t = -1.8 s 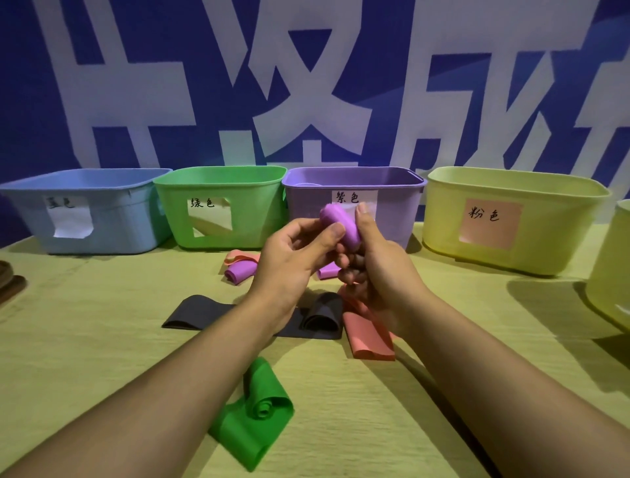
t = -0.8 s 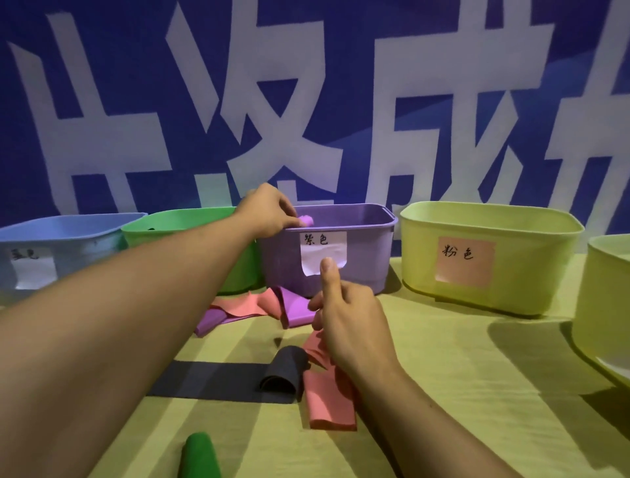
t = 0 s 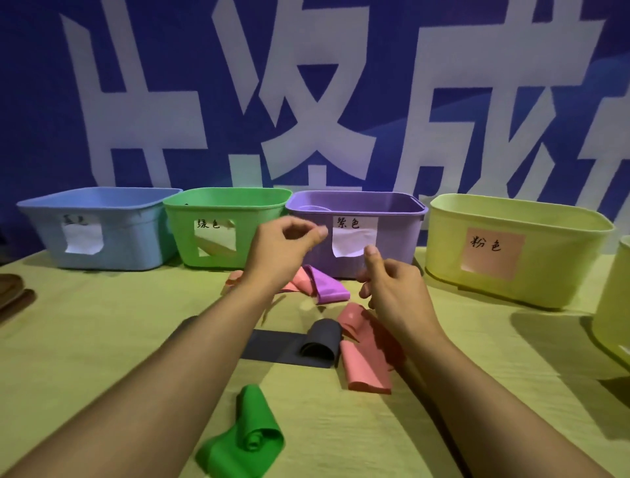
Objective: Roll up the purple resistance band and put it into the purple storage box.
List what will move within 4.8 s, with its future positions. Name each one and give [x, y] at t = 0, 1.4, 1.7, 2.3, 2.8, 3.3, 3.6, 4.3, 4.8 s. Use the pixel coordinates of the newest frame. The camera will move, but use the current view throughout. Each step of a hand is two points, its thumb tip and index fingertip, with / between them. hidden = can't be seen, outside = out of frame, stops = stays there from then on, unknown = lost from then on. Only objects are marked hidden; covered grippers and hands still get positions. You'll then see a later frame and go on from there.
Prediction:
purple resistance band: [326, 286] [326, 266] [332, 263] [328, 222] [328, 193] [295, 228] [302, 290] [288, 293] [314, 288]
left hand: [324, 231]/[319, 231] [331, 236]/[339, 238] [348, 245]/[346, 230] [351, 168]/[341, 160] [342, 91]/[340, 89] [292, 99]/[290, 97] [300, 186]/[297, 179] [278, 213]/[276, 189] [258, 270]/[256, 244]
right hand: [371, 241]/[359, 279] [352, 257]/[350, 253] [358, 249]/[356, 244] [334, 263]/[333, 249] [327, 272]/[325, 275] [308, 334]/[323, 326] [317, 387]/[336, 372] [317, 376]/[321, 367] [374, 239]/[389, 232]

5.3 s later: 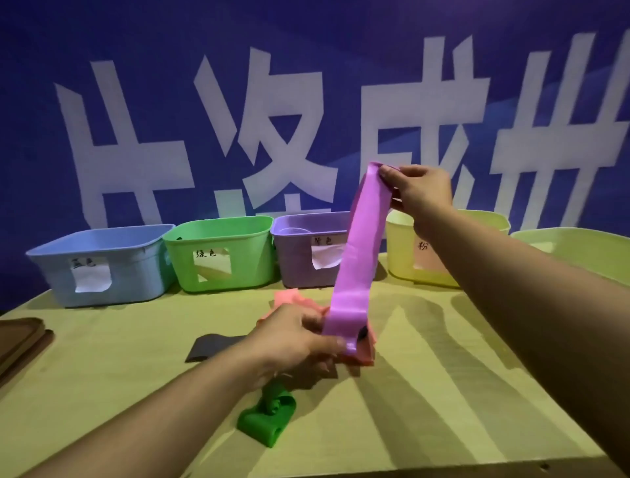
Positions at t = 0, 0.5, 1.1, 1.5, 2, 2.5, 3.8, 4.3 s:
purple resistance band: [359, 256] [365, 250] [369, 271] [351, 319] [337, 322] [334, 324] [335, 339] [335, 340]
left hand: [348, 350]/[345, 340] [377, 348]/[369, 341] [376, 375]/[368, 370] [361, 425]/[352, 416] [328, 286]/[306, 281] [335, 296]/[332, 284] [316, 257]/[313, 246] [315, 260]/[312, 249]
right hand: [382, 166]/[386, 169] [375, 148]/[372, 146] [361, 146]/[359, 143] [352, 215]/[347, 209] [337, 230]/[332, 221] [325, 234]/[321, 221] [322, 267]/[319, 257] [324, 264]/[319, 260]

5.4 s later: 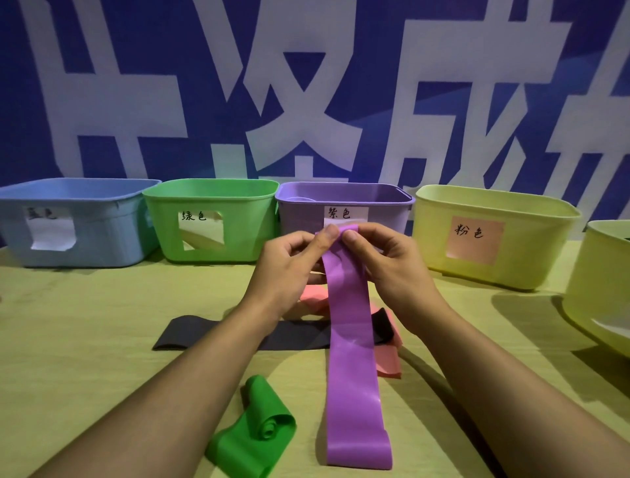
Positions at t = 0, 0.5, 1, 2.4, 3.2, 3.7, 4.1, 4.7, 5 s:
purple resistance band: [351, 340] [351, 340] [352, 341] [350, 332] [348, 327] [349, 327] [350, 323] stops
left hand: [334, 228]/[337, 247] [336, 238]/[336, 237] [343, 251]/[337, 240] [334, 246]/[333, 238] [329, 244]/[328, 243] [335, 249]/[328, 240] [336, 257]/[329, 243] [328, 245]/[329, 268] [333, 248]/[331, 265]
right hand: [349, 235]/[337, 231] [351, 230]/[336, 230] [347, 234]/[338, 244] [352, 230]/[341, 252] [342, 252]/[337, 246] [353, 228]/[341, 273] [346, 240]/[336, 261] [336, 263]/[330, 262] [341, 257]/[331, 264]

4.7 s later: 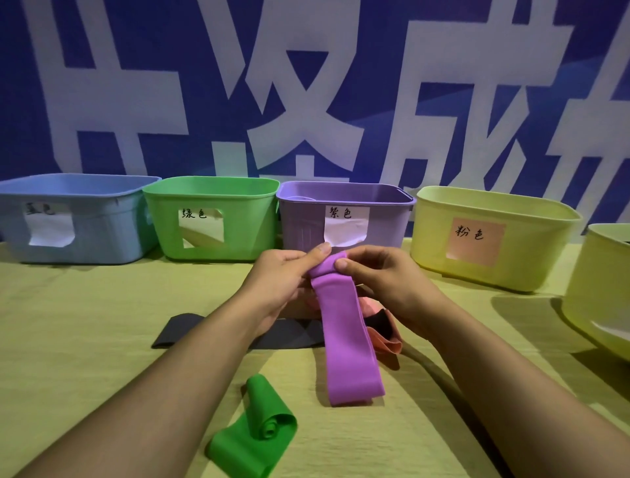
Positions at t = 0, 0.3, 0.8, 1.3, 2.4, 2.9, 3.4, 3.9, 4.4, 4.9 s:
purple resistance band: [345, 323] [346, 322] [347, 315] [344, 311] [346, 304] [343, 289] [335, 277] [334, 279] [338, 276] [336, 269]
left hand: [329, 244]/[330, 267] [334, 247]/[332, 264] [339, 247]/[334, 253] [336, 251]/[334, 252] [344, 248]/[338, 257] [345, 248]/[335, 244] [322, 223]/[338, 255] [331, 234]/[336, 263] [342, 250]/[342, 265] [339, 240]/[340, 254]
right hand: [338, 262]/[331, 261] [342, 257]/[332, 263] [348, 234]/[335, 278] [342, 245]/[334, 268] [349, 234]/[342, 280] [346, 239]/[337, 262] [342, 252]/[336, 247] [340, 259]/[334, 243] [349, 239]/[336, 256] [347, 245]/[339, 246]

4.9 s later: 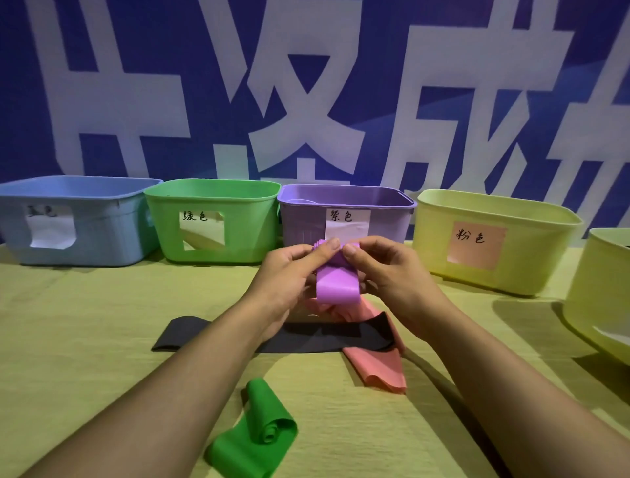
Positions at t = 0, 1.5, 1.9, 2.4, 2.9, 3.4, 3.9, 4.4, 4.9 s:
purple resistance band: [337, 272] [344, 266] [341, 267] [338, 261] [339, 241] [329, 234] [327, 187] [338, 205] hidden
left hand: [340, 243]/[341, 257] [349, 270]/[342, 262] [350, 281]/[343, 260] [344, 268]/[338, 254] [338, 249]/[334, 236] [327, 239]/[330, 236] [329, 183]/[326, 181] [340, 206]/[325, 208] [353, 191]/[341, 190]
right hand: [348, 248]/[340, 249] [357, 231]/[344, 279] [349, 241]/[343, 269] [349, 246]/[342, 265] [346, 246]/[332, 255] [345, 237]/[343, 244] [342, 254]/[350, 237] [344, 255]/[352, 253] [345, 255]/[351, 251]

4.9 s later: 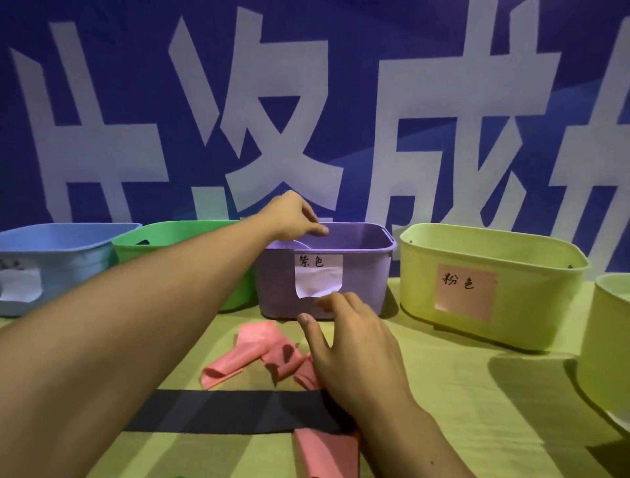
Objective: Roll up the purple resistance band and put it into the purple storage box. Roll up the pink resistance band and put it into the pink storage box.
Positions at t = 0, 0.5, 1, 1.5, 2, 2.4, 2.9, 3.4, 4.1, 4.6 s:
pink resistance band: [256, 347] [256, 347] [271, 373] [262, 344] [253, 355] [235, 343] [222, 288] [232, 266] [178, 268] [191, 256]
left hand: [327, 231]/[317, 229] [297, 304]/[293, 298] [296, 366]/[282, 371] [290, 299]/[303, 302] [295, 297]/[298, 273] [297, 267]/[297, 261] [276, 162]/[273, 162] [267, 95]/[264, 107] [199, 106]/[201, 119] [188, 107]/[191, 115]
right hand: [302, 312]/[315, 304] [301, 327]/[310, 316] [297, 353]/[304, 343] [284, 321]/[290, 304] [301, 301]/[294, 295] [281, 315]/[282, 298] [255, 338]/[259, 329] [250, 372]/[260, 368] [239, 405]/[233, 389] [255, 400]/[258, 383]

